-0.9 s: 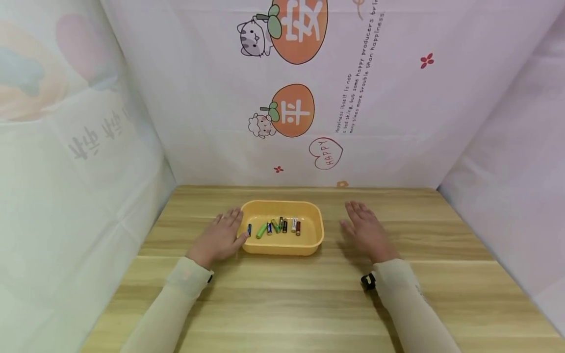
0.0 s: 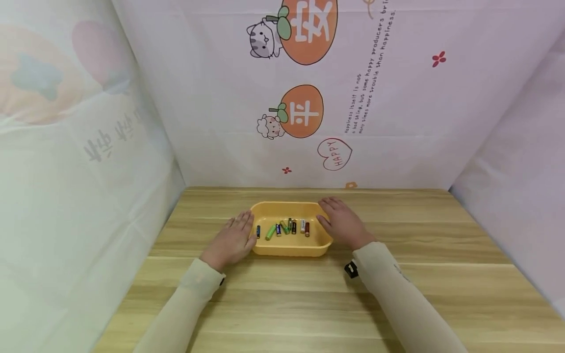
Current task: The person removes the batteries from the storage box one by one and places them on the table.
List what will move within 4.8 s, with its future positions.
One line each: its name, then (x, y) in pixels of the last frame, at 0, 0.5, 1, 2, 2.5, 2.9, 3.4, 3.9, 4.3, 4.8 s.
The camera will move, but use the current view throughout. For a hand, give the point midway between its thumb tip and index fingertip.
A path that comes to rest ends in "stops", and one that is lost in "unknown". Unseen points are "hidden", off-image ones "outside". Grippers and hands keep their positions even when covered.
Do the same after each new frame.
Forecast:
red battery: (307, 228) (307, 228) (307, 228) hidden hidden hidden (300, 223) (301, 221) (302, 216) (311, 210)
right hand: (324, 210) (316, 210) (313, 207) (311, 230) (309, 231) (306, 228) (306, 220) (307, 217) (307, 214) (315, 207)

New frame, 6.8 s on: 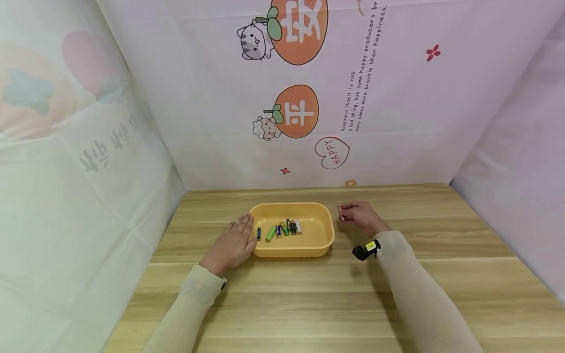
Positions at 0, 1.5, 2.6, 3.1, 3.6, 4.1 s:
red battery: (341, 213) (353, 222) stops
right hand: (346, 210) (358, 221) (360, 222) (362, 221) (365, 220) (350, 204)

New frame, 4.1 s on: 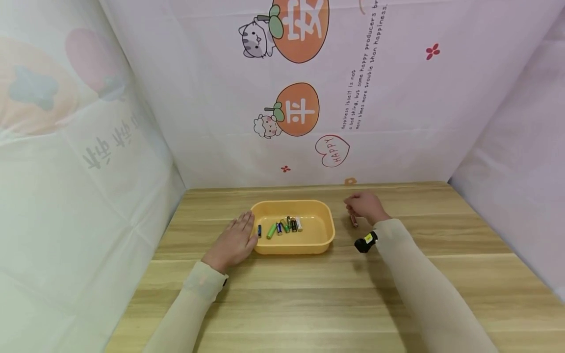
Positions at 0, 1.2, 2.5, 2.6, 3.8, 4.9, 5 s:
right hand: (351, 202) (319, 200) (305, 209) (304, 210) (305, 223) stops

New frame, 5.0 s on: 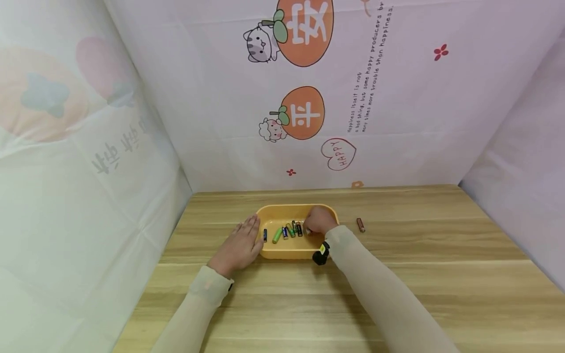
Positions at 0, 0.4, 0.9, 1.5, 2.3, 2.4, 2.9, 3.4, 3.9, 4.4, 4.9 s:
white battery: (305, 229) (307, 229) (304, 224) (305, 221) (311, 218) (314, 218) (323, 215) (332, 214) (334, 216) (337, 216) (343, 217)
right hand: (314, 228) (313, 228) (308, 224) (309, 219) (315, 216) (316, 215) (326, 212) (336, 212) (338, 213) (340, 213) (347, 214)

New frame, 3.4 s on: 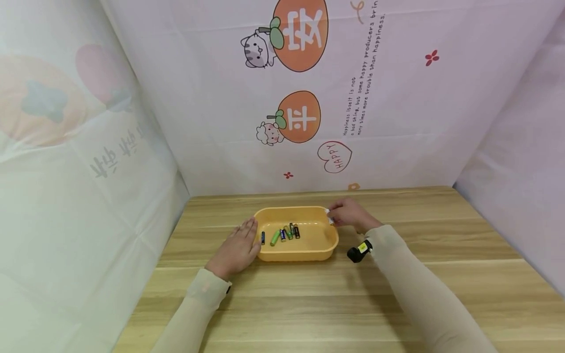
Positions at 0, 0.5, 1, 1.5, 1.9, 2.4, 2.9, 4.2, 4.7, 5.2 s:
white battery: (329, 216) (331, 217) (334, 217) (340, 218) (346, 218) (352, 219) (358, 221) (363, 224) stops
right hand: (333, 213) (334, 214) (337, 214) (344, 215) (350, 215) (356, 215) (361, 217) (367, 221) stops

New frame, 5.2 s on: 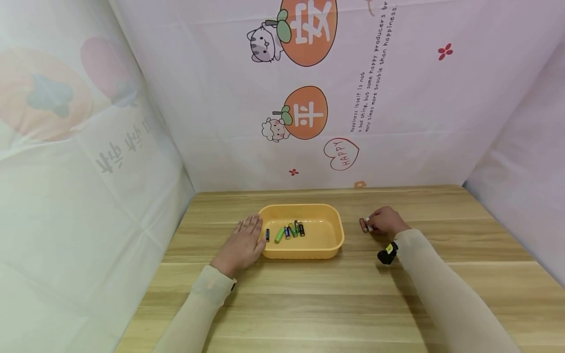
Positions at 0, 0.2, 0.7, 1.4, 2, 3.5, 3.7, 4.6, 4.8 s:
right hand: (373, 222) (374, 222) (374, 222) (376, 225) (375, 225) (380, 222) (379, 217) (357, 206) (351, 204)

